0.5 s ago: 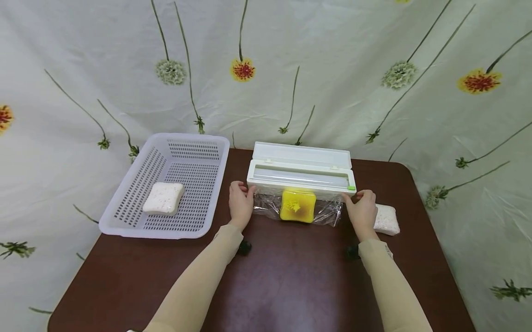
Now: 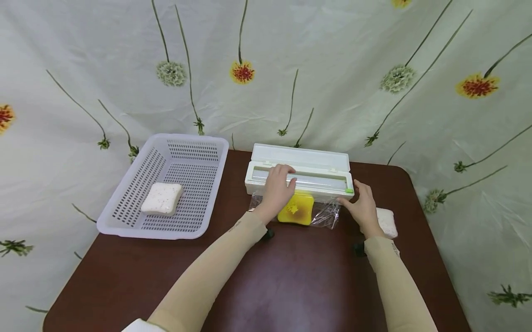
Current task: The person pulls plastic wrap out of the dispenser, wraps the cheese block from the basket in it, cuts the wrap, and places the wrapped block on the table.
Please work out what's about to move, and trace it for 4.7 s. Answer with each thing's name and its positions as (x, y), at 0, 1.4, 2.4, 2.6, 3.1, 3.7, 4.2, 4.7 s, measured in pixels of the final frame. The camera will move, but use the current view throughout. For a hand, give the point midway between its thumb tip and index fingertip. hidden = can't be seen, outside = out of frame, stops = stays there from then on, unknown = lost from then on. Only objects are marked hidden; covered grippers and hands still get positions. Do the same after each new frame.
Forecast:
green slide cutter: (349, 191) (349, 191) (348, 190) (348, 190) (330, 189) (271, 181) (264, 181) (250, 179)
left hand: (284, 176) (338, 190) (333, 190) (333, 189) (318, 188) (263, 181) (254, 180) (239, 178)

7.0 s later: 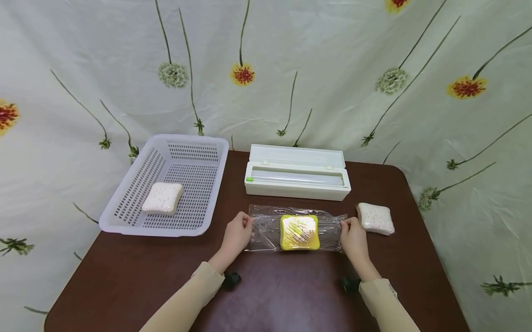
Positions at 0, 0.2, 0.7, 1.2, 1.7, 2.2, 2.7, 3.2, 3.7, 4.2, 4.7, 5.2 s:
clear plastic wrap sheet: (297, 230) (297, 237) (298, 238) (305, 239) (306, 239) (298, 236) (298, 237) (299, 238) (301, 232) (297, 235) (301, 235) (307, 239)
left hand: (243, 221) (242, 228) (248, 224) (268, 221) (282, 231) (284, 236) (285, 236) (275, 243) (279, 229) (272, 219) (275, 232) (276, 236)
right hand: (333, 223) (332, 231) (331, 232) (328, 230) (325, 227) (289, 233) (291, 234) (300, 245) (299, 229) (296, 233) (299, 233) (305, 235)

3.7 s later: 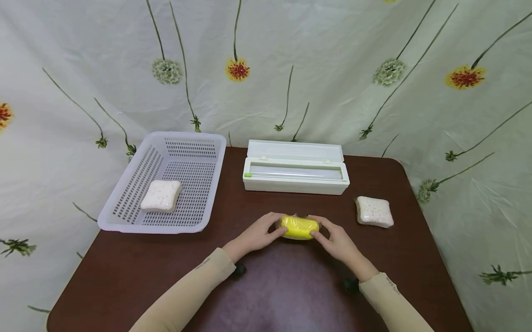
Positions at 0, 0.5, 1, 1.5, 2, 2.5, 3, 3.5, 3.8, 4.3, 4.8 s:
yellow cheese block: (299, 228) (295, 228) (299, 229) (305, 233) (381, 235) (383, 240) (375, 233) stops
clear plastic wrap sheet: (299, 228) (295, 231) (299, 231) (306, 234) (381, 237) (383, 242) (375, 235) stops
left hand: (277, 225) (270, 215) (273, 228) (275, 232) (264, 228) (263, 230) (262, 230) (249, 182) (245, 172) stops
right hand: (298, 225) (294, 228) (297, 228) (304, 230) (380, 237) (384, 241) (388, 237) (338, 182) (328, 176) (325, 174) (328, 170)

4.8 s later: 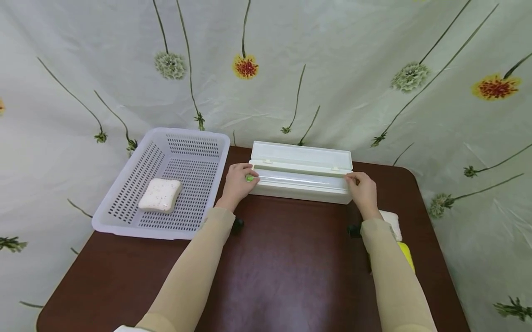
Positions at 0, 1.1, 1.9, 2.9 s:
clear plastic wrap sheet: (300, 180) (306, 167) (311, 147) (322, 131)
left hand: (248, 177) (251, 153) (247, 119) (234, 80)
right hand: (336, 178) (346, 161) (371, 124) (421, 96)

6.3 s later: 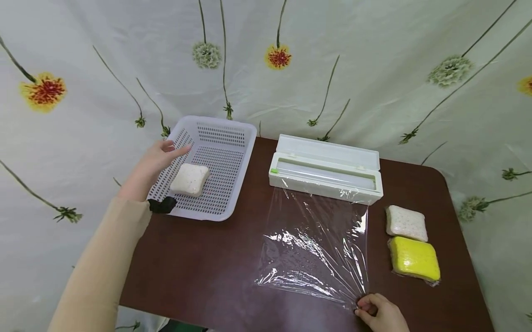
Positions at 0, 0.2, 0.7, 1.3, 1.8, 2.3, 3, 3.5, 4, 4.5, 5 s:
white speckled cheese block: (190, 179) (190, 179) (190, 179) (192, 179) (192, 179) (197, 171) (222, 138) (268, 148) (305, 190) (321, 228) (319, 234)
left hand: (170, 143) (171, 143) (183, 166) (185, 181) (184, 184) (184, 174) (206, 141) (249, 152) (286, 191) (305, 225) (304, 230)

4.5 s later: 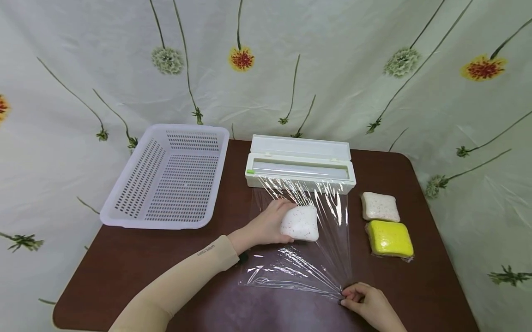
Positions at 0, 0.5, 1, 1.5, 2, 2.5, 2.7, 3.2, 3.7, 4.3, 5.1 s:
clear plastic wrap sheet: (298, 238) (298, 238) (297, 238) (296, 237) (296, 237) (297, 237) (296, 237) (297, 229) (298, 220) stops
left hand: (284, 222) (284, 227) (285, 228) (267, 244) (237, 278) (234, 280) (234, 278) (236, 263) (238, 238) (242, 210) (247, 217)
right hand: (331, 299) (329, 297) (329, 294) (329, 293) (331, 294) (333, 297) (335, 296) (341, 281) (347, 252) (340, 221) (323, 224)

